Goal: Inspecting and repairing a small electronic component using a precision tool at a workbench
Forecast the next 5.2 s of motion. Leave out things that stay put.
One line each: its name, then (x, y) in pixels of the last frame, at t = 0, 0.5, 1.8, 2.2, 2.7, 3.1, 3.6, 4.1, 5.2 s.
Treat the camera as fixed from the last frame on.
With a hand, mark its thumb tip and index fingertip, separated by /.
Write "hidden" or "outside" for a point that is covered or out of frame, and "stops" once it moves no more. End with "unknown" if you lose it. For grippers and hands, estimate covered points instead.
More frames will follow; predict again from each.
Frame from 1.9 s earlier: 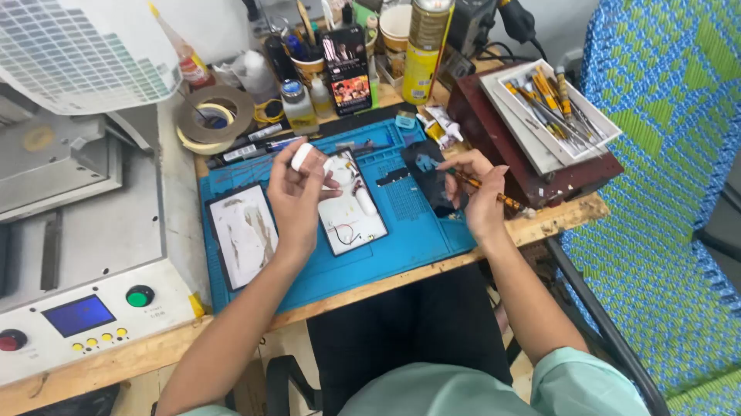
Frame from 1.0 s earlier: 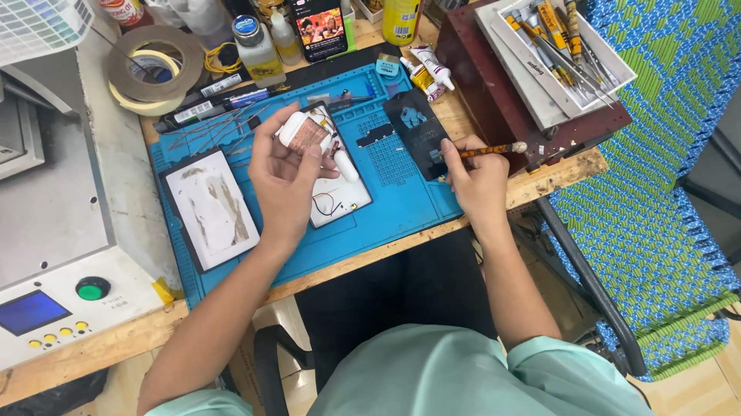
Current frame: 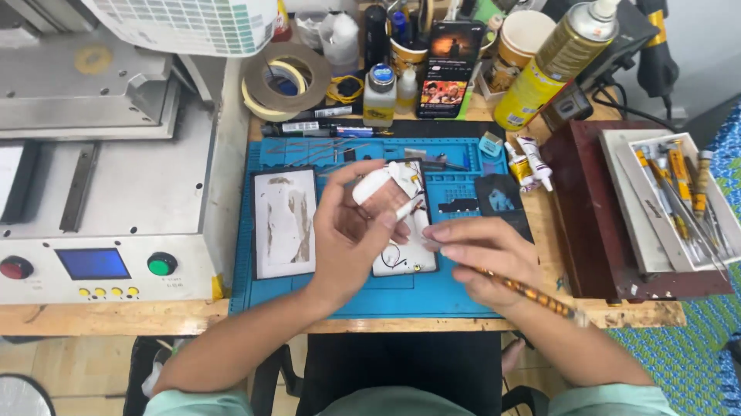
white earbud case wrapped in copper wire: (381, 194) (399, 228) (401, 230) (403, 231) (403, 231) (404, 230) (408, 229) (412, 233) (414, 237)
precision knife with orange and black handle: (515, 287) (506, 326) (492, 327) (491, 327) (493, 328) (492, 324) (503, 250) (501, 254) (500, 262)
left hand: (397, 213)/(381, 170) (413, 248)/(399, 205) (415, 250)/(400, 207) (417, 253)/(402, 207) (418, 252)/(402, 208) (419, 251)/(404, 207) (421, 251)/(409, 206) (424, 254)/(414, 207) (426, 261)/(417, 211)
right hand: (457, 274)/(445, 249) (463, 318)/(459, 288) (449, 305)/(454, 283) (450, 306)/(456, 285) (449, 303)/(455, 282) (451, 305)/(456, 280) (475, 242)/(492, 226) (451, 253)/(498, 241) (448, 255)/(491, 253)

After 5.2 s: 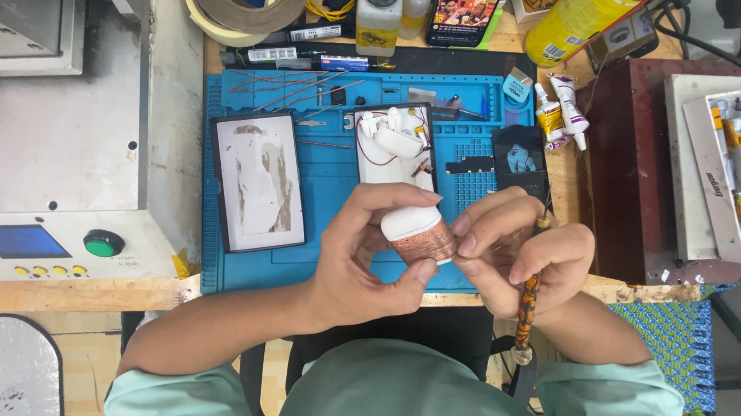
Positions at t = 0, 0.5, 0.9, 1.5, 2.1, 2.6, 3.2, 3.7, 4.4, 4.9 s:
white earbud case wrapped in copper wire: (419, 236) (418, 237) (417, 233) (414, 215) (377, 141) (398, 164) (403, 176) (402, 182) (368, 176) (374, 222)
precision knife with orange and black handle: (533, 277) (530, 281) (530, 277) (528, 259) (657, 201) (592, 296) (581, 279) (572, 277) (719, 307) (502, 318)
left hand: (433, 268)/(426, 202) (435, 268)/(426, 205) (437, 264)/(423, 204) (433, 242)/(417, 186) (394, 158)/(373, 106) (415, 180)/(393, 122) (424, 196)/(401, 133) (420, 204)/(401, 142) (388, 194)/(365, 143) (399, 251)/(372, 191)
right hand: (462, 259)/(523, 265) (459, 262)/(515, 274) (458, 258)/(514, 267) (459, 249)/(504, 239) (681, 116)/(608, 130) (558, 251)/(567, 234) (557, 235)/(543, 234) (546, 234)/(541, 234) (627, 256)/(621, 224) (456, 308)/(459, 276)

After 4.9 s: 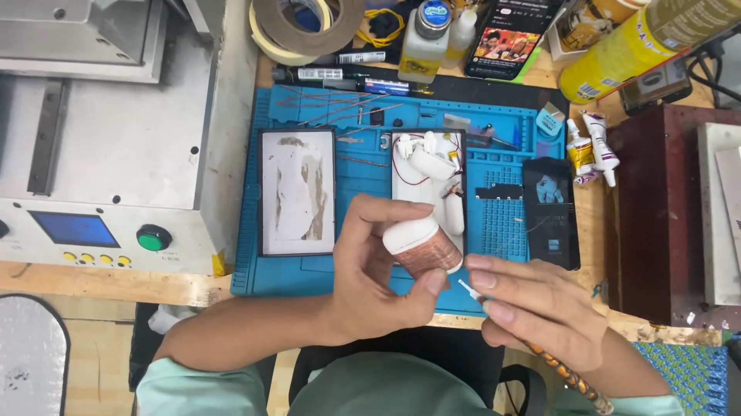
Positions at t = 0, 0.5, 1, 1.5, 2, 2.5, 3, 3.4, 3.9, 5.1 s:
white earbud case wrapped in copper wire: (423, 246) (428, 250) (428, 247) (428, 246) (426, 247) (425, 244) (428, 247) (426, 244) (424, 234) (441, 236)
precision knife with orange and black handle: (535, 348) (527, 353) (526, 350) (525, 349) (523, 350) (521, 349) (522, 349) (517, 348) (524, 336) (540, 263)
left hand: (444, 276)/(422, 217) (445, 278)/(425, 218) (446, 273)/(425, 216) (447, 273)/(425, 214) (444, 274)/(423, 214) (445, 270)/(422, 212) (447, 273)/(426, 214) (445, 270)/(426, 213) (445, 262)/(424, 206) (459, 256)/(449, 206)
right hand: (488, 334)/(495, 303) (480, 331)/(485, 305) (479, 323)/(484, 303) (478, 318)/(484, 300) (475, 315)/(481, 302) (474, 313)/(479, 299) (475, 315)/(482, 303) (472, 313)/(477, 302) (476, 310)/(480, 284) (474, 240)/(519, 241)

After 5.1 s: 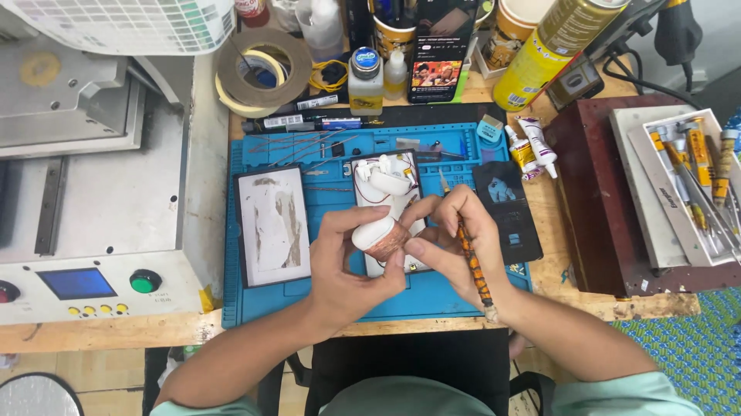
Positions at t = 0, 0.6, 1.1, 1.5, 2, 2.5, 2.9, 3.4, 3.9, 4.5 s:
white earbud case wrapped in copper wire: (381, 238) (380, 226) (388, 214) (412, 178) (403, 189) (402, 195) (396, 192) (402, 204) (406, 211) (408, 222)
precision knife with orange and black handle: (468, 248) (466, 243) (474, 234) (497, 208) (473, 211) (487, 197) (557, 224) (563, 296) (564, 284) (564, 282)
left hand: (401, 254)/(379, 211) (400, 241)/(378, 196) (408, 235)/(384, 185) (429, 197)/(412, 146) (416, 205)/(405, 162) (418, 214)/(407, 170) (414, 210)/(401, 165) (417, 219)/(403, 181) (422, 226)/(405, 187) (422, 238)/(408, 198)
right hand: (410, 237)/(449, 232) (408, 228)/(442, 226) (414, 213)/(447, 213) (437, 183)/(470, 186) (421, 191)/(444, 180) (427, 193)/(438, 180) (565, 190)/(516, 161) (534, 261)/(535, 250) (527, 252)/(524, 251) (528, 251)/(525, 251)

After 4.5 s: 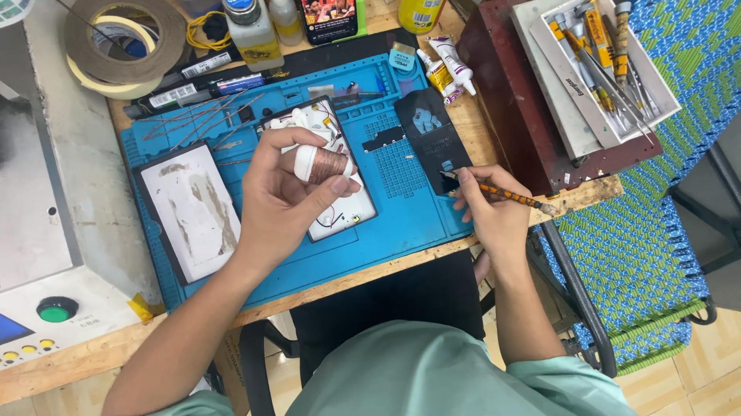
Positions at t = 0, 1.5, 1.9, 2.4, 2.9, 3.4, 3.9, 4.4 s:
white earbud case wrapped in copper wire: (323, 166) (299, 184) (299, 183) (299, 184) (303, 186) (326, 185) stops
precision knife with orange and black handle: (498, 192) (450, 201) (439, 209) (440, 209) (449, 205) (420, 144) (417, 145) (417, 149)
left hand: (342, 180)/(317, 141) (329, 204)/(289, 161) (328, 203)/(288, 164) (329, 206)/(289, 166) (334, 207)/(293, 166) (350, 211)/(321, 163) (353, 218)/(323, 169) (350, 211)/(326, 170)
right hand: (460, 170)/(458, 172) (409, 213)/(391, 190) (393, 219)/(373, 192) (396, 221)/(376, 191) (408, 215)/(389, 185) (376, 176)/(401, 146) (366, 184)/(404, 154) (366, 184)/(400, 155)

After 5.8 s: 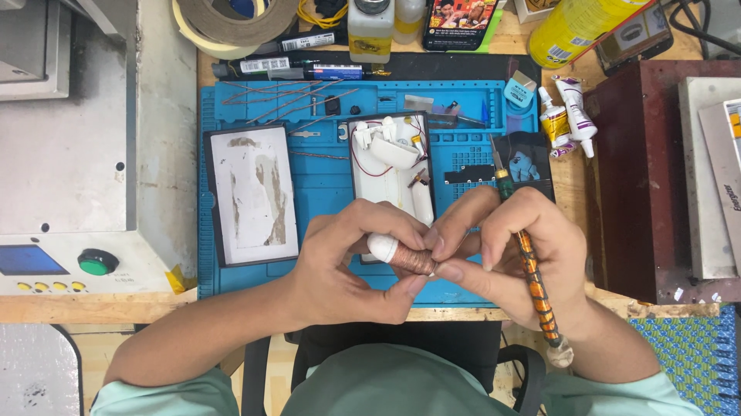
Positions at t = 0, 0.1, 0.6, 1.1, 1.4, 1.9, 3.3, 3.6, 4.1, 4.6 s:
white earbud case wrapped in copper wire: (401, 254) (400, 254) (400, 250) (400, 249) (399, 248) (397, 248) (396, 258) (396, 257) (382, 213) (377, 194)
precision knife with orange and black handle: (528, 257) (527, 257) (524, 253) (522, 251) (522, 251) (517, 253) (518, 257) (518, 257) (534, 222) (640, 299)
left hand: (425, 279)/(416, 239) (425, 279)/(416, 239) (423, 271)/(417, 236) (425, 271)/(418, 237) (424, 269)/(414, 238) (421, 270)/(415, 240) (421, 277)/(415, 252) (423, 277)/(414, 253) (401, 227)/(394, 208) (398, 195)/(385, 177)
right hand: (447, 269)/(492, 256) (445, 270)/(491, 259) (442, 264)/(487, 252) (444, 262)/(487, 250) (443, 260)/(484, 251) (440, 262)/(482, 253) (441, 269)/(481, 261) (441, 269)/(481, 261) (503, 194)/(480, 160) (634, 229)/(600, 224)

